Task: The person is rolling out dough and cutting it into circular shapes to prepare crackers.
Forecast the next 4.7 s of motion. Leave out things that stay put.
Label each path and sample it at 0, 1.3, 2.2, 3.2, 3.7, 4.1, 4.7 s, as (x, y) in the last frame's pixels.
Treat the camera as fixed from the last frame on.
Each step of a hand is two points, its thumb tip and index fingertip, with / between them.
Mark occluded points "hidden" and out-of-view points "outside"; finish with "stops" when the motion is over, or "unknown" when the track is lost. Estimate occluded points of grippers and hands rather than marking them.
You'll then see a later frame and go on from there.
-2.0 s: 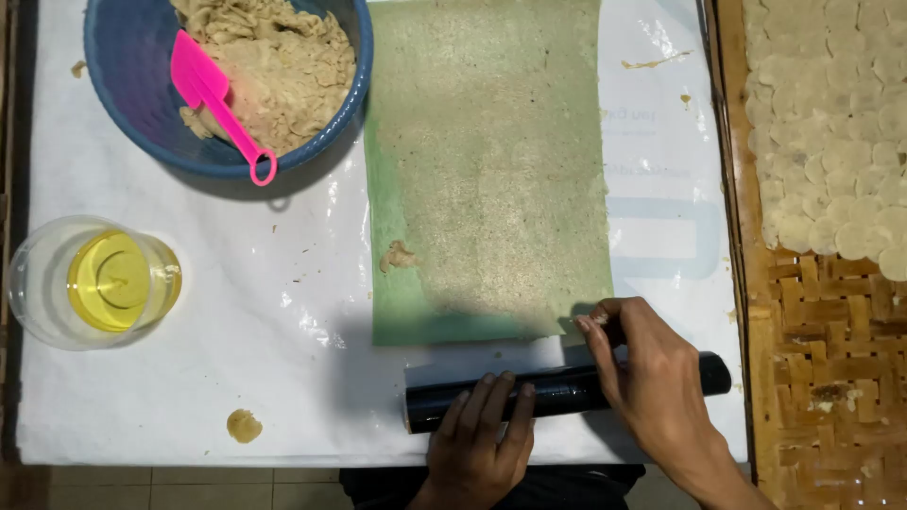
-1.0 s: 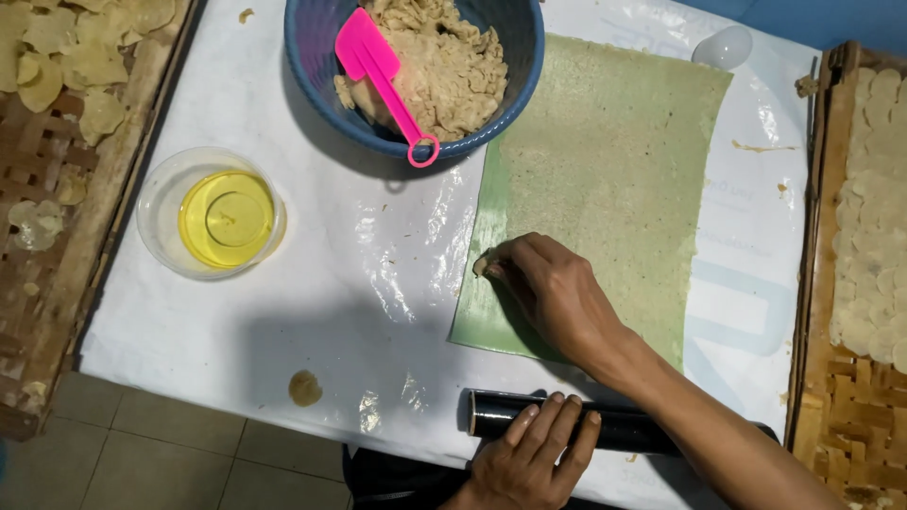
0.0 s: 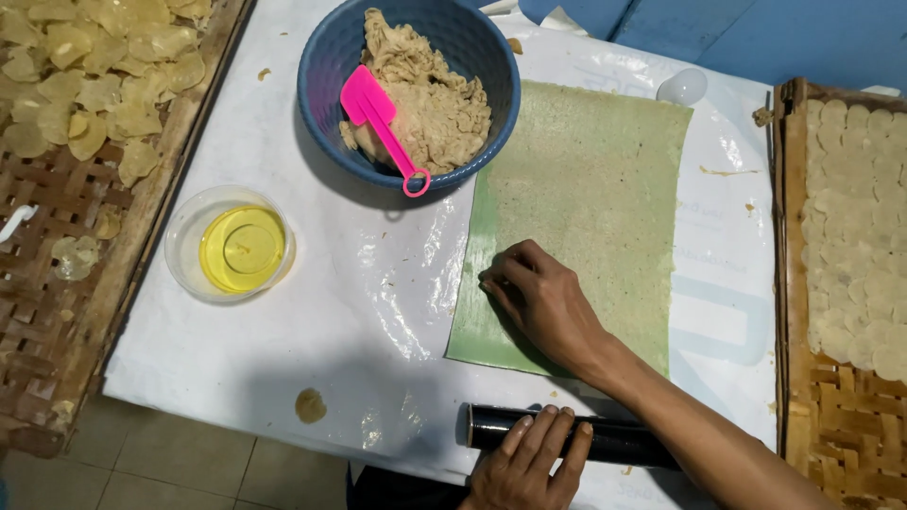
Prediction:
black rolling pin: (602, 439) (594, 452) (548, 285) (544, 332) (552, 320) (549, 261) (557, 334)
green mat with rolled dough: (572, 234) (594, 238) (599, 225) stops
small dough scrap: (488, 283) (515, 293) hidden hidden hidden hidden hidden
left hand: (578, 449)/(584, 424) (572, 451)/(586, 439) (530, 296)/(507, 236) (520, 391)/(500, 328) (512, 340)/(506, 292) (531, 234)/(487, 180) (505, 362)/(497, 309)
right hand: (489, 287)/(491, 278) (546, 379)/(524, 327) (564, 255)/(564, 202) (561, 384)/(576, 309) (576, 326)/(585, 266) (557, 216)/(568, 161) (572, 391)/(582, 322)

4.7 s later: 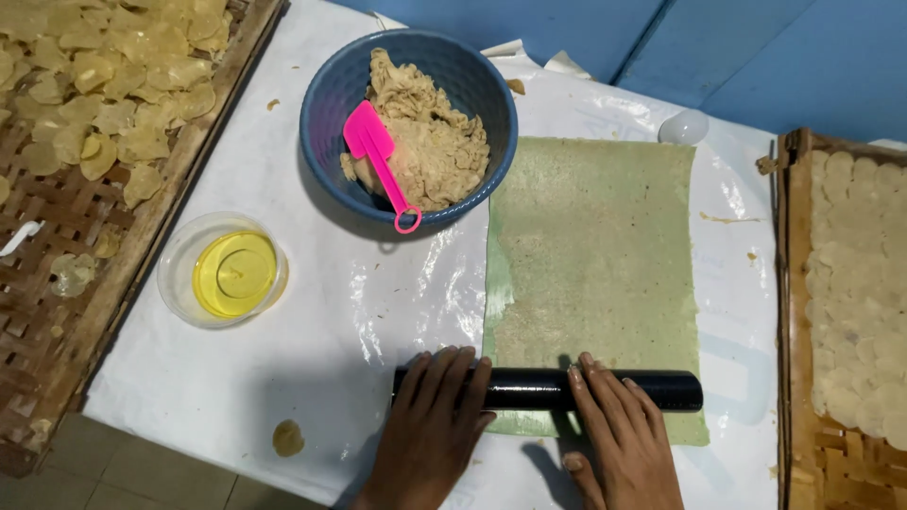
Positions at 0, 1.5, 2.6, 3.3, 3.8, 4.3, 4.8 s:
black rolling pin: (547, 388) (557, 353) (540, 330) (544, 327) stops
left hand: (493, 415)/(485, 359) (504, 383)/(498, 341) (479, 327)/(478, 306) stops
right hand: (561, 451)/(574, 375) (550, 395)/(548, 329) (400, 80)/(414, 75) (395, 77)/(388, 62) (415, 83)/(394, 49) (400, 86)/(398, 73) (423, 69)/(419, 64)

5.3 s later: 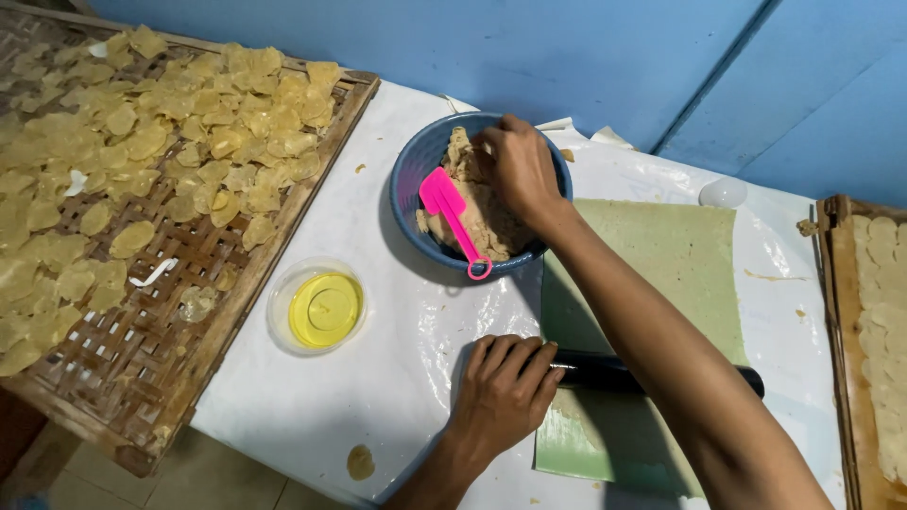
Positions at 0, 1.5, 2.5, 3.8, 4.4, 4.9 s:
black rolling pin: (618, 373) (624, 331) (631, 316) (634, 360) (630, 369) (636, 364)
lump of dough: (482, 153) (653, 324) (573, 418) hidden hidden hidden
left hand: (556, 369)/(553, 346) (557, 365)/(530, 327) (562, 367)/(528, 328) (591, 369)/(573, 311) (590, 384)/(571, 322) (585, 356)/(566, 311)
right hand: (488, 158)/(480, 143) (708, 326)/(660, 312) (597, 486)/(600, 488) (634, 338)/(646, 290) (635, 351)/(647, 300) unknown

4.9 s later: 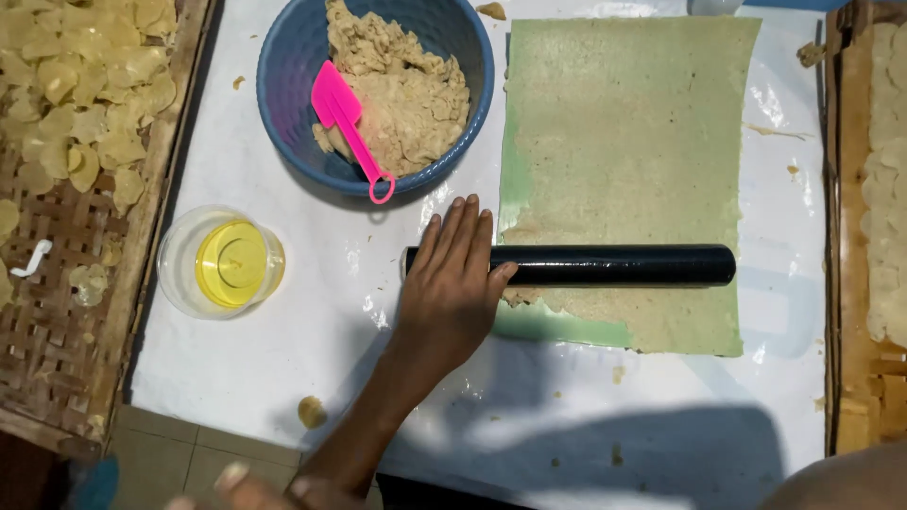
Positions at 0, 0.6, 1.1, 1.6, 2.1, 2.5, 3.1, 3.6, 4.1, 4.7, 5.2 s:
black rolling pin: (570, 265) (572, 273) (558, 295) (557, 341) (558, 421) (563, 435) (558, 417) (561, 348) (565, 304) (561, 396) (560, 427)
thin dough scrap: hidden hidden hidden hidden (511, 393) (499, 422) (542, 323) hidden hidden hidden hidden
left hand: (511, 265)/(485, 213) (500, 227)/(479, 187) (498, 276)/(467, 221) (494, 375)/(475, 314) (482, 424)/(452, 377) (476, 433)/(463, 416) (493, 431)/(492, 378) (500, 367)/(498, 324) (522, 296)/(490, 234) (489, 424)/(484, 382) (501, 440)/(486, 394)

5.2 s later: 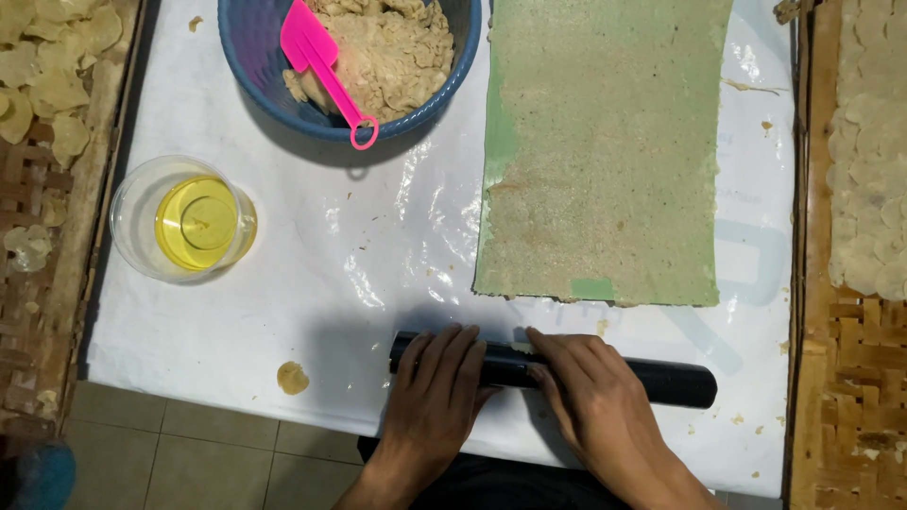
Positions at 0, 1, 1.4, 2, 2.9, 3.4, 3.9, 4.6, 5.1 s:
black rolling pin: (553, 370) (564, 344) (586, 271) (584, 272) (568, 380) (572, 388) (574, 369) (603, 367) (600, 261)
thin dough scrap: hidden hidden hidden hidden (565, 362) (486, 349) (594, 297) hidden hidden
left hand: (494, 386)/(478, 342) (507, 356)/(510, 309) (549, 284)/(520, 211) (539, 279)/(515, 216) (508, 395)/(470, 346) (499, 398)/(462, 353) (499, 385)/(472, 340) (541, 376)/(568, 332) (569, 270)/(560, 201)
right hand: (540, 375)/(533, 334) (638, 312)/(632, 263) (630, 254)/(639, 196) (633, 266)/(649, 208) (586, 393)/(598, 348) (507, 391)/(489, 330) (612, 324)/(595, 294) (661, 337)/(632, 270) (665, 224)/(675, 180)

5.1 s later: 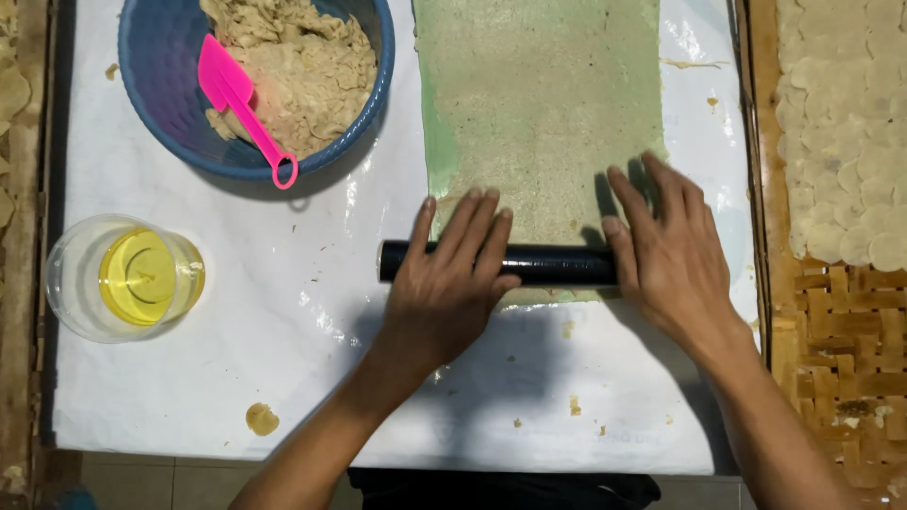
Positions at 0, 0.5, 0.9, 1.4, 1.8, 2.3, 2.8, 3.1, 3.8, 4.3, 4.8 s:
black rolling pin: (550, 265) (543, 286) (551, 355) (546, 388) (540, 395) (534, 401) (533, 400) (531, 401) (528, 404) (530, 406) (529, 414)
thin dough scrap: hidden hidden hidden (567, 383) (524, 386) (513, 315) (476, 328) (459, 282) (431, 272) (429, 277) (444, 292)
left hand: (519, 278)/(500, 210) (509, 318)/(493, 255) (492, 409)/(482, 362) (480, 406)/(453, 362) (480, 412)/(450, 367) (476, 415)/(446, 370) (475, 415)/(444, 371) (475, 416)/(443, 372) (474, 421)/(442, 376) (477, 427)/(438, 377) (473, 433)/(444, 384)
right hand: (608, 219)/(614, 173) (612, 266)/(627, 207) (629, 389)/(640, 332) (604, 428)/(587, 361) (548, 422)/(525, 374) (551, 328)/(511, 312) (507, 335)/(476, 327) (485, 304)/(459, 283) (435, 277)/(447, 268) (454, 339)/(412, 317) (476, 326)/(456, 299)

